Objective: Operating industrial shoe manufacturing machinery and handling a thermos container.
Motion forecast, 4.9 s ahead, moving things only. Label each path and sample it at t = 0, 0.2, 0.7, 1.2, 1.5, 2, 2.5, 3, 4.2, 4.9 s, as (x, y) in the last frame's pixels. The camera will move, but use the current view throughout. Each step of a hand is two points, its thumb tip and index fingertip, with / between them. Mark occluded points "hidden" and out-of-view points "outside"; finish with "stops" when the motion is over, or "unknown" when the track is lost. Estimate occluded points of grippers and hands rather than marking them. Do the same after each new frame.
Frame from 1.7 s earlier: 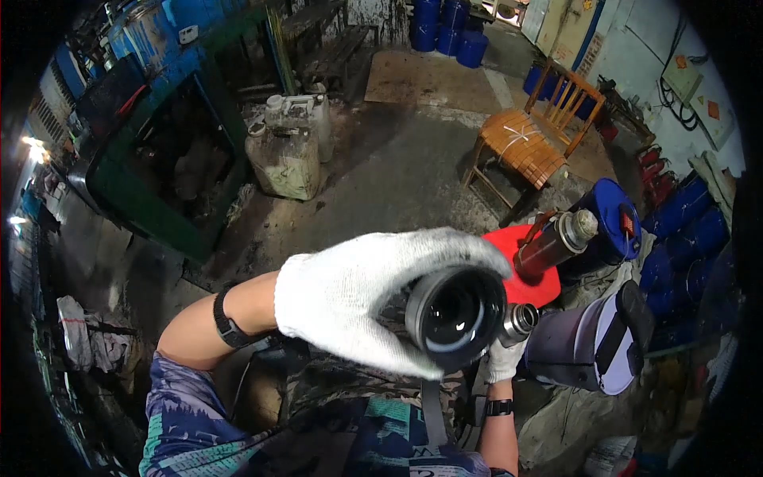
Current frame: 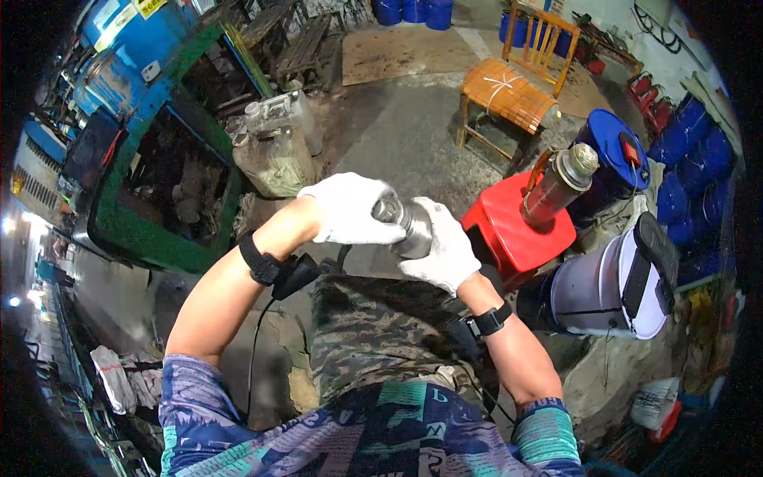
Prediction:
small stainless steel thermos bottle: (414, 231) (414, 228) (426, 227) (428, 234) (432, 235) (434, 234) (437, 243) (437, 241) (529, 262) (551, 342)
steel thermos cup lid with black lining: (389, 211) (393, 204) (403, 203) (415, 216) (422, 217) (414, 214) (428, 227) (418, 217) (548, 254) (569, 341)
left hand: (398, 237)/(385, 212) (406, 227)/(388, 208) (412, 228)/(408, 185) (418, 251)/(439, 198) (424, 253)/(444, 190) (421, 239)/(425, 187) (438, 257)/(452, 208) (428, 248)/(421, 203) (535, 304)/(525, 311) (454, 260)/(451, 255)
right hand: (404, 260)/(417, 203) (404, 261)/(418, 202) (416, 252)/(434, 199) (419, 259)/(434, 205) (421, 262)/(436, 206) (422, 264)/(437, 205) (423, 274)/(436, 214) (423, 278)/(439, 213) (543, 285)/(529, 290) (564, 349)/(561, 350)

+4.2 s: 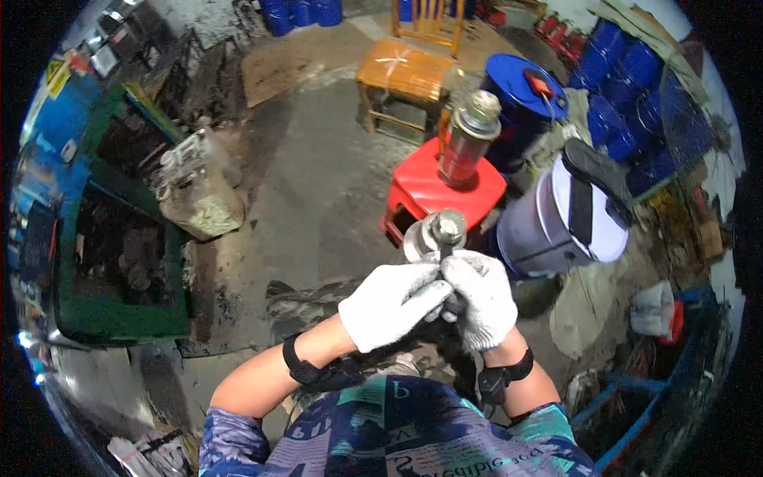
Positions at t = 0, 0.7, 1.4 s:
small stainless steel thermos bottle: (427, 242) (515, 300) (523, 290)
steel thermos cup lid with black lining: (447, 227) (533, 293) (533, 288)
left hand: (445, 286)/(442, 293) (369, 255)/(368, 251) (283, 378)/(286, 381)
right hand: (448, 263)/(436, 271) (531, 303)/(528, 305) (527, 291)/(524, 293)

